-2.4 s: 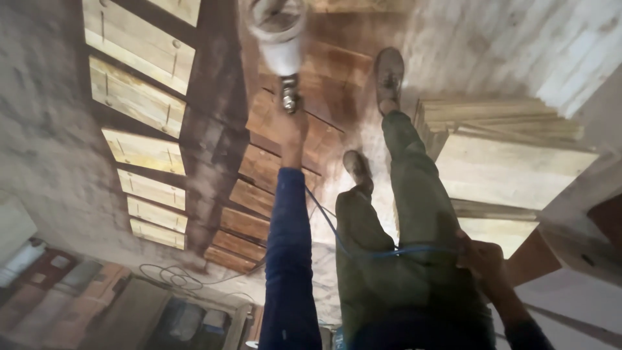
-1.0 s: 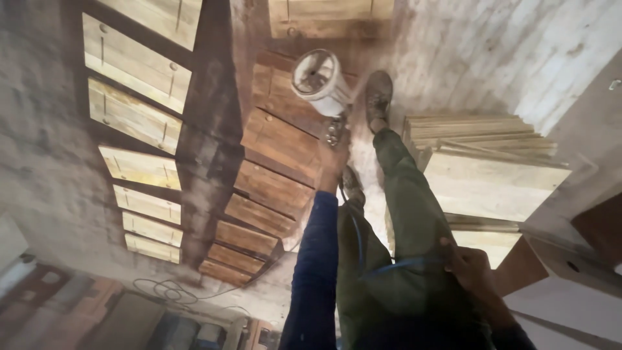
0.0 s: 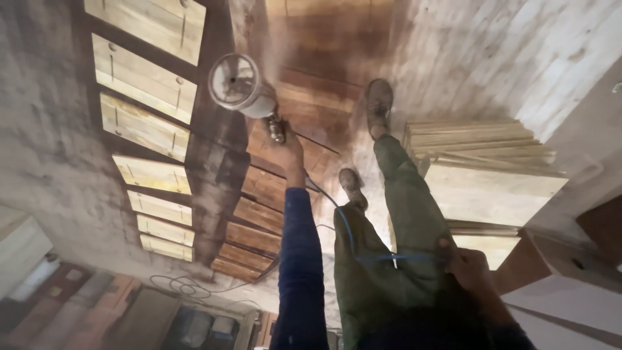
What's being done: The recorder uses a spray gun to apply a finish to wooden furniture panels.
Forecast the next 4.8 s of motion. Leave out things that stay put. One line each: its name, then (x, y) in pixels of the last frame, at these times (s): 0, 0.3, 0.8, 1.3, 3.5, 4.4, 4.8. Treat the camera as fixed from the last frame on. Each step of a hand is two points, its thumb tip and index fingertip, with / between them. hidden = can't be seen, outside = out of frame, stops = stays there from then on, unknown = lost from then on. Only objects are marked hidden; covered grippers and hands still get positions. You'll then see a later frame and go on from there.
spray gun with white cup: (259, 102) (325, 84) (234, 46) outside outside outside outside
blue air hose: (384, 258) (393, 258) (379, 237) (376, 233) hidden (585, 18) (620, 27)
left hand: (311, 127)/(305, 121) (346, 115)/(339, 107) (271, 75)/(256, 63) (375, 10)/outside outside outside outside
right hand: (444, 245)/(449, 269) (448, 240)/(449, 263) (452, 234)/(457, 260) (455, 228)/(460, 257) unknown

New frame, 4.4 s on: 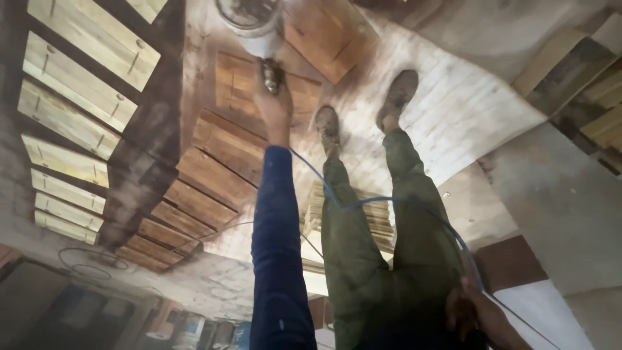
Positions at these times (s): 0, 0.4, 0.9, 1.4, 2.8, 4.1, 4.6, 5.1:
spray gun with white cup: (259, 41) (344, 80) (275, 29) (316, 105) outside outside outside outside
blue air hose: (384, 199) (394, 213) (403, 191) (415, 201) (441, 170) (441, 136) (455, 96) (518, 105)
left hand: (283, 74)/(265, 58) (342, 112)/(331, 96) (300, 59)/(279, 45) (329, 134)/(317, 120) (371, 25)/(355, 5) outside outside outside
right hand: (465, 275)/(451, 307) (479, 269)/(470, 307) (493, 264)/(482, 296) (514, 251)/(502, 287) (531, 251)/(512, 279) (530, 225)/(504, 251) (564, 197)/(539, 236) outside/(602, 227)

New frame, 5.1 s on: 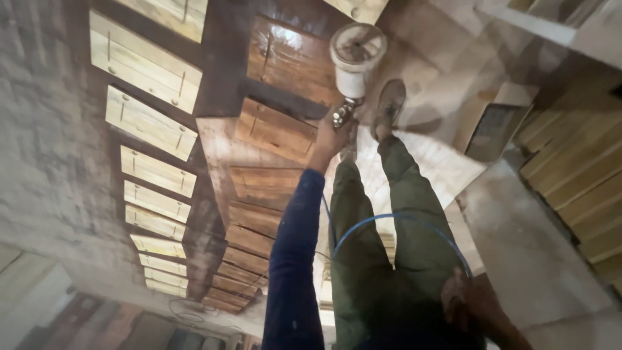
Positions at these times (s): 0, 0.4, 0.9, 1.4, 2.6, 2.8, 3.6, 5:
spray gun with white cup: (353, 82) (229, 33) (319, 37) (323, 11) outside outside outside outside
blue air hose: (387, 216) (386, 184) (405, 193) (417, 172) (400, 140) (387, 132) (418, 120) outside
left hand: (349, 120)/(341, 102) (272, 70)/(252, 54) (327, 81)/(318, 64) (330, 54)/(322, 39) outside outside outside outside
right hand: (457, 267)/(448, 301) (473, 257)/(463, 287) (487, 249)/(475, 278) (503, 232)/(486, 263) (492, 215)/(474, 247) (492, 212)/(472, 247) (501, 195)/(478, 231) outside

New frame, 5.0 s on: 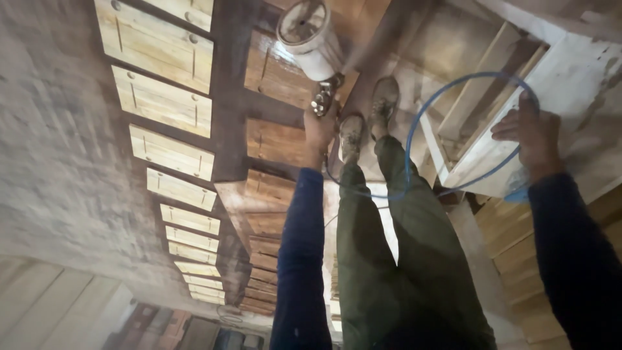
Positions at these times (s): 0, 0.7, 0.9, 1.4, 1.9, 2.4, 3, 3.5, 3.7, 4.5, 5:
spray gun with white cup: (319, 60) (315, 35) (327, 23) (290, 16) (339, 49) (309, 82) (253, 44) outside outside outside outside
blue air hose: (428, 103) (426, 92) (426, 100) (418, 91) (424, 103) (422, 109) (415, 91) (422, 58) (432, 33) (436, 53) (435, 84)
left hand: (333, 101)/(330, 105) (334, 73)/(323, 65) (340, 69)/(332, 58) (317, 58)/(306, 53) (358, 92)/(357, 85) (330, 123)/(321, 106) (287, 84)/(273, 70) (266, 29)/(259, 27) outside/(260, 6) outside outside
right hand: (524, 95)/(507, 115) (520, 96)/(505, 115) (516, 97)/(502, 117) (514, 96)/(500, 116) (511, 97)/(500, 114) (514, 96)/(503, 115) (516, 94)/(501, 114) (512, 96)/(497, 116) (511, 95)/(496, 115) (509, 101)/(495, 118) (505, 104)/(493, 119)

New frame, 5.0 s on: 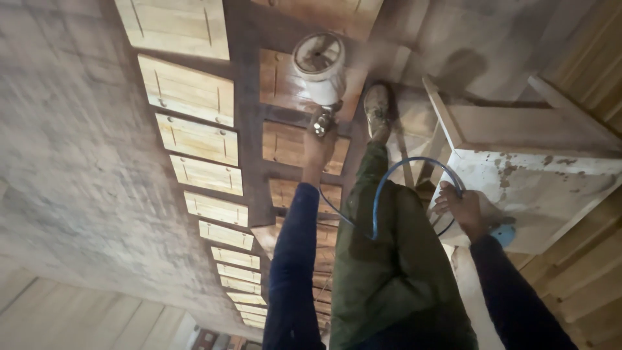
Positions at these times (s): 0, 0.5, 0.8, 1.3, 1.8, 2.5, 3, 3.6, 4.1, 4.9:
spray gun with white cup: (324, 86) (225, 47) (316, 59) (228, 23) (286, 10) (358, 19) (217, 22) (220, 70) (325, 52) outside
blue air hose: (391, 170) (383, 150) (393, 166) (390, 152) (398, 123) (418, 113) (409, 98) (380, 92) (388, 115) (417, 63)
left hand: (332, 121)/(324, 109) (259, 79)/(240, 66) (328, 98)/(319, 83) (265, 57)/(244, 42) (309, 50)/(295, 36) (364, 67)/(352, 43) (267, 47)/(266, 47) (262, 96)/(251, 90) (334, 89)/(321, 70) outside
right hand: (443, 185)/(440, 193) (444, 183)/(439, 195) (445, 185)/(443, 197) (450, 199)/(449, 195) (486, 141)/(476, 150) (487, 126)/(470, 151) (474, 127)/(455, 152) (470, 123)/(454, 141) (462, 131)/(447, 145) (465, 135)/(461, 129)

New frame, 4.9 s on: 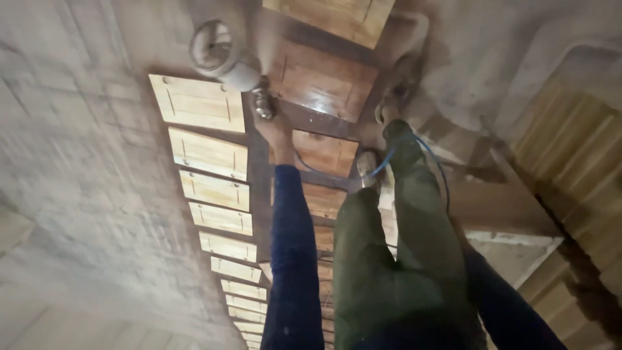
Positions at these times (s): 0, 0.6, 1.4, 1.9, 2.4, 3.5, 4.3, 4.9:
spray gun with white cup: (241, 74) (298, 54) (290, 35) (248, 21) outside outside outside outside
blue air hose: (395, 148) (420, 153) (368, 131) (349, 133) (369, 121) (435, 62) outside outside
left hand: (275, 97)/(262, 87) (321, 92)/(314, 82) (301, 82)/(294, 67) (267, 59)/(253, 42) (249, 35)/(237, 31) outside outside outside
right hand: (435, 209)/(433, 202) (515, 208)/(500, 218) (465, 166)/(450, 189) (409, 189)/(401, 204) (431, 198)/(420, 207) (534, 158)/(511, 172) outside outside

